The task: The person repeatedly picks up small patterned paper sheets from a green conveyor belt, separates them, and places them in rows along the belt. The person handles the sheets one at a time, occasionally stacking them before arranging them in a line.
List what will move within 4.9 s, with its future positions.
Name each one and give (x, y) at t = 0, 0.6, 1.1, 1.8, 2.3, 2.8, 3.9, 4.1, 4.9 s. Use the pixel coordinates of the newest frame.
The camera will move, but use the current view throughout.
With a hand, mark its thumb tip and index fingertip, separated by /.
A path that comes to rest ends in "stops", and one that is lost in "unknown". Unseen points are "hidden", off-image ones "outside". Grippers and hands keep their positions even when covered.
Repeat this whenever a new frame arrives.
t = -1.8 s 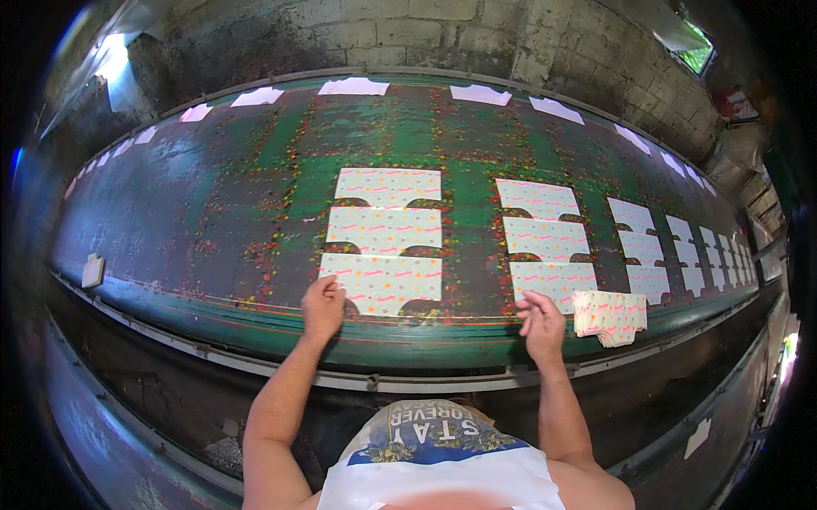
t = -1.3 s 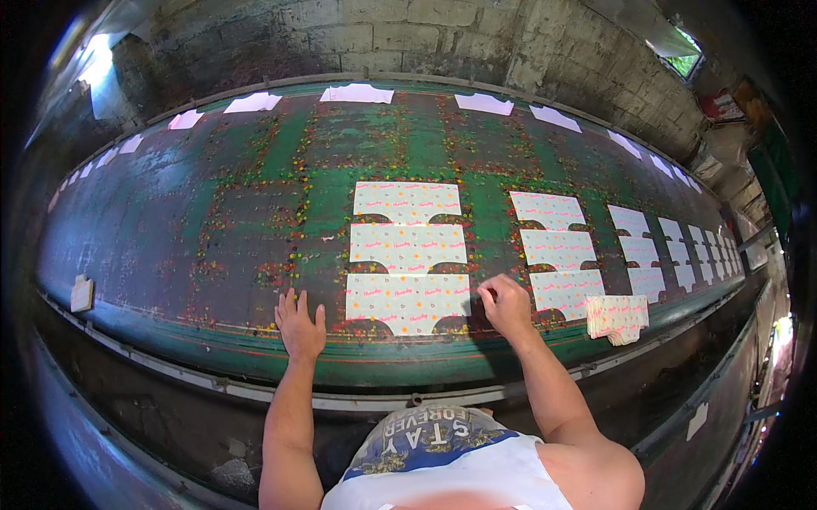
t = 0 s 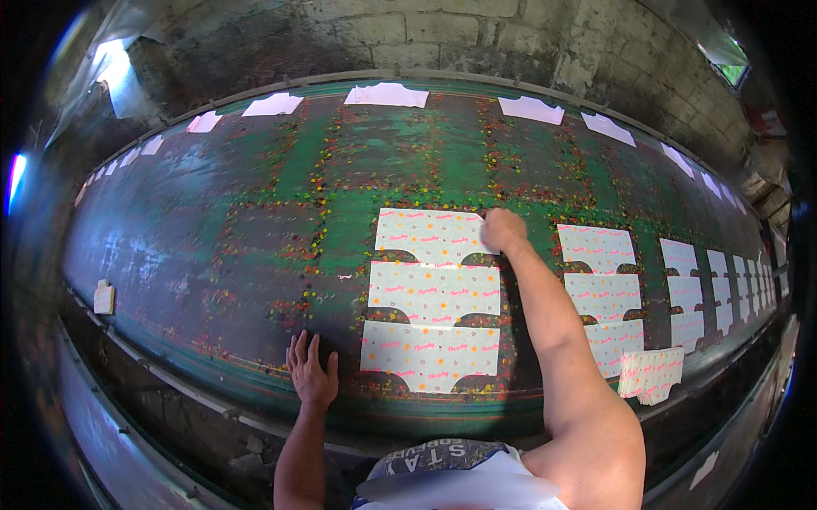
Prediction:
patterned sheet, growing into a bunch: (430, 235) (421, 355) (435, 293) (412, 331) (430, 383) (427, 355) (433, 384) (517, 372) (599, 345)
left hand: (332, 354)/(315, 336) (370, 330)/(371, 317) (377, 273)/(376, 265) (372, 279)/(379, 267) (362, 353)/(365, 349) (366, 331)/(358, 314) (363, 313)/(369, 308) (439, 337)/(444, 333) (547, 335)/(543, 324)
right hand: (484, 228)/(489, 228) (474, 337)/(477, 338) (492, 270)/(493, 270) (425, 383)/(434, 380) (504, 362)/(498, 356) (492, 334)/(494, 328) (484, 404)/(486, 401) (577, 369)/(573, 362) (626, 324)/(627, 321)

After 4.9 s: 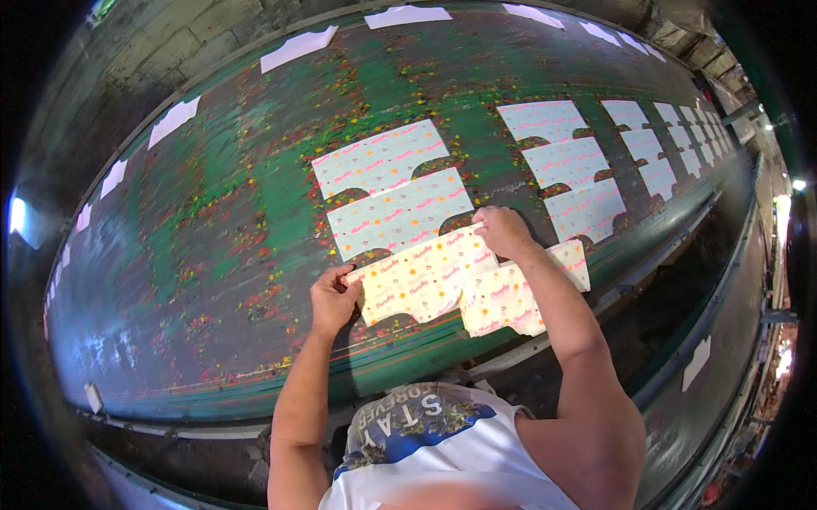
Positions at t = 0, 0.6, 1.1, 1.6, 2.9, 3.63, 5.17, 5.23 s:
patterned sheet, growing into a bunch: (421, 275) (398, 289) (411, 299) (401, 220) (379, 172) (374, 190) (370, 194) (373, 197)
left hand: (359, 280)/(352, 269) (363, 275)/(360, 262) (340, 266)/(342, 261) (332, 226)/(328, 223) (312, 179)/(307, 174) (318, 175)/(320, 165) (316, 173)/(317, 161) (315, 179)/(320, 169)
right hand: (476, 231)/(478, 226) (409, 290)/(418, 286) (481, 292)/(481, 287) (452, 177)/(451, 176) (425, 130)/(426, 127) (422, 210)/(423, 208) (413, 187)/(417, 182) (419, 221)/(425, 216)

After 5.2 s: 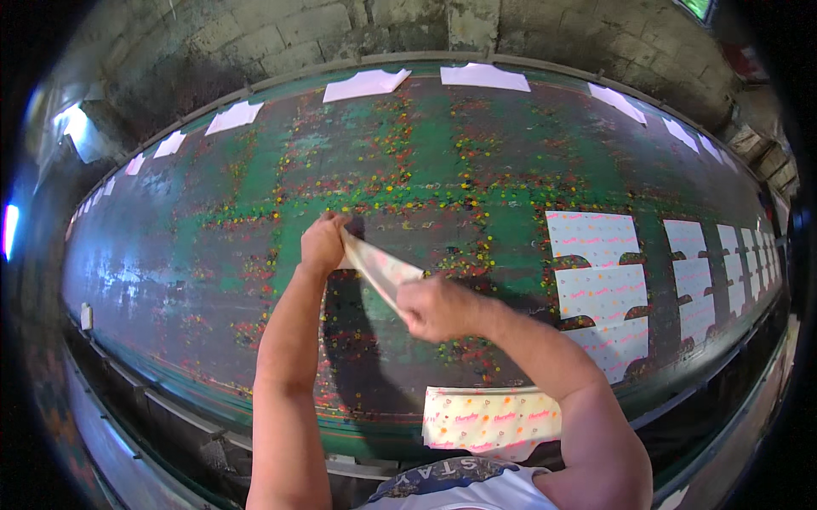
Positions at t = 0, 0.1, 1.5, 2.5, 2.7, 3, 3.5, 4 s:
patterned sheet, growing into a bunch: (380, 272) (381, 277) (580, 411) (587, 348) (588, 345) (591, 361) (604, 326) (577, 291)
left hand: (341, 228)/(345, 216) (337, 235)/(346, 225) (558, 392)/(551, 362) (544, 339)/(535, 323) (544, 332)/(537, 316) (550, 331)/(554, 314) (560, 307)/(556, 308) (527, 274)/(519, 266)
right hand: (420, 285)/(425, 280) (411, 323)/(418, 322) (622, 405)/(619, 398) (631, 317)/(634, 313) (633, 321)/(635, 321) (627, 385)/(632, 384) (650, 310)/(647, 307) (618, 270)/(619, 264)

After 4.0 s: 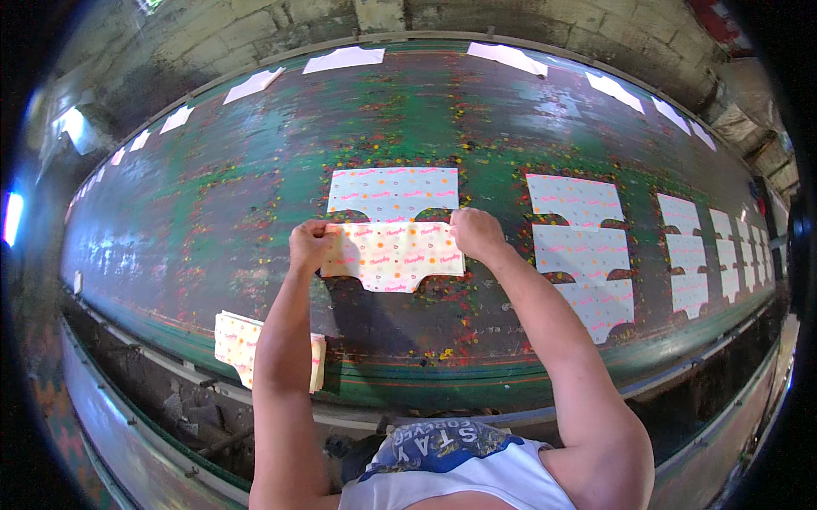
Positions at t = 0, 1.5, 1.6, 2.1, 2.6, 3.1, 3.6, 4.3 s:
patterned sheet, growing into a bunch: (392, 252) (394, 201) (377, 199) (349, 265) (340, 419) (470, 405) (537, 392) (571, 311)
left hand: (334, 232)/(329, 225) (340, 182)/(335, 169) (340, 182)/(340, 167) (296, 225)/(293, 223) (316, 432)/(313, 405) (404, 407)/(411, 407) (486, 372)/(487, 368) (519, 302)/(516, 291)
right hand: (453, 233)/(458, 227) (453, 180)/(457, 178) (421, 203)/(425, 201) (429, 319)/(425, 308) (389, 413)/(385, 397) (522, 417)/(517, 407) (603, 390)/(600, 382) (619, 286)/(616, 285)

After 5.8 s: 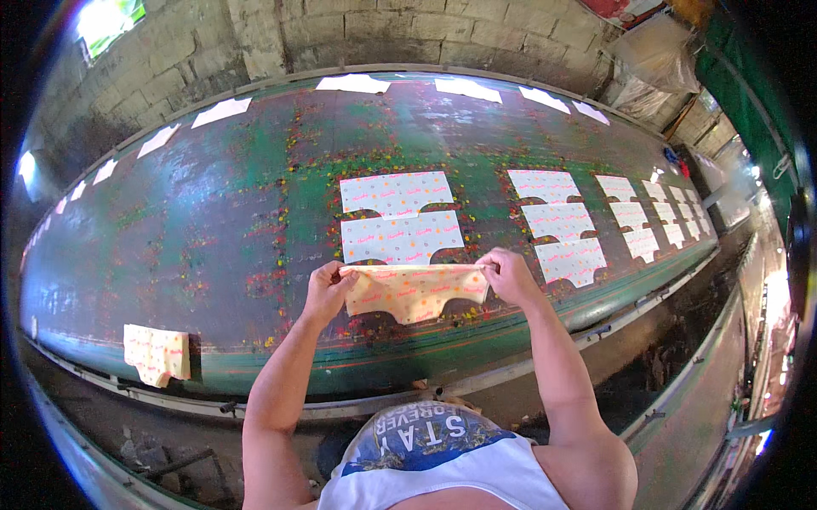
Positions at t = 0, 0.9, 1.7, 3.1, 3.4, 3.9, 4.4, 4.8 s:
patterned sheet, growing into a bunch: (415, 289) (399, 251) (392, 208) (356, 295) (345, 388) (343, 328) stops
left hand: (356, 274)/(354, 273) (340, 240)/(335, 228) (339, 196)/(334, 190) (294, 299)/(297, 295) (284, 382)/(287, 372) (282, 318)/(279, 308) (285, 336)/(272, 306) (284, 334)/(269, 311)
right hand: (486, 267)/(480, 266) (448, 233)/(452, 231) (438, 183)/(443, 183) (428, 285)/(424, 284) (425, 379)/(418, 380) (403, 307)/(402, 303) (407, 323)/(402, 310) (421, 319)/(415, 307)

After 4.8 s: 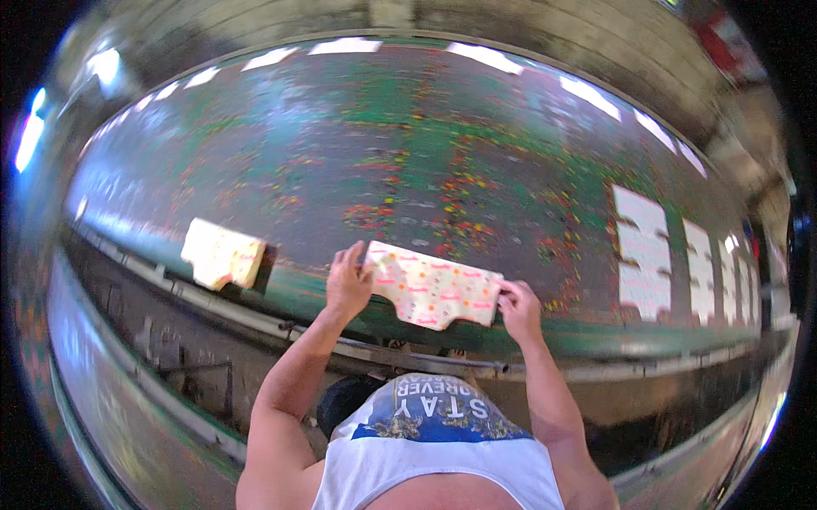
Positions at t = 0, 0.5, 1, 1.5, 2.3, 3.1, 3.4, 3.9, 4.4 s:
left hand: (369, 271)/(361, 244) (282, 288)/(270, 265) (243, 315)/(239, 304) (238, 316)/(235, 304) (162, 279)/(161, 270) (146, 271)/(146, 263) (128, 257)/(130, 251) (123, 263)/(125, 255) (110, 252)/(112, 248)
right hand: (504, 297)/(502, 283) (477, 287)/(473, 276) (349, 294)/(343, 285) (345, 271)/(340, 265) (201, 268)/(198, 264) (169, 245)/(168, 242) (147, 246)/(144, 243) (154, 229)/(147, 229) (133, 227)/(128, 228)

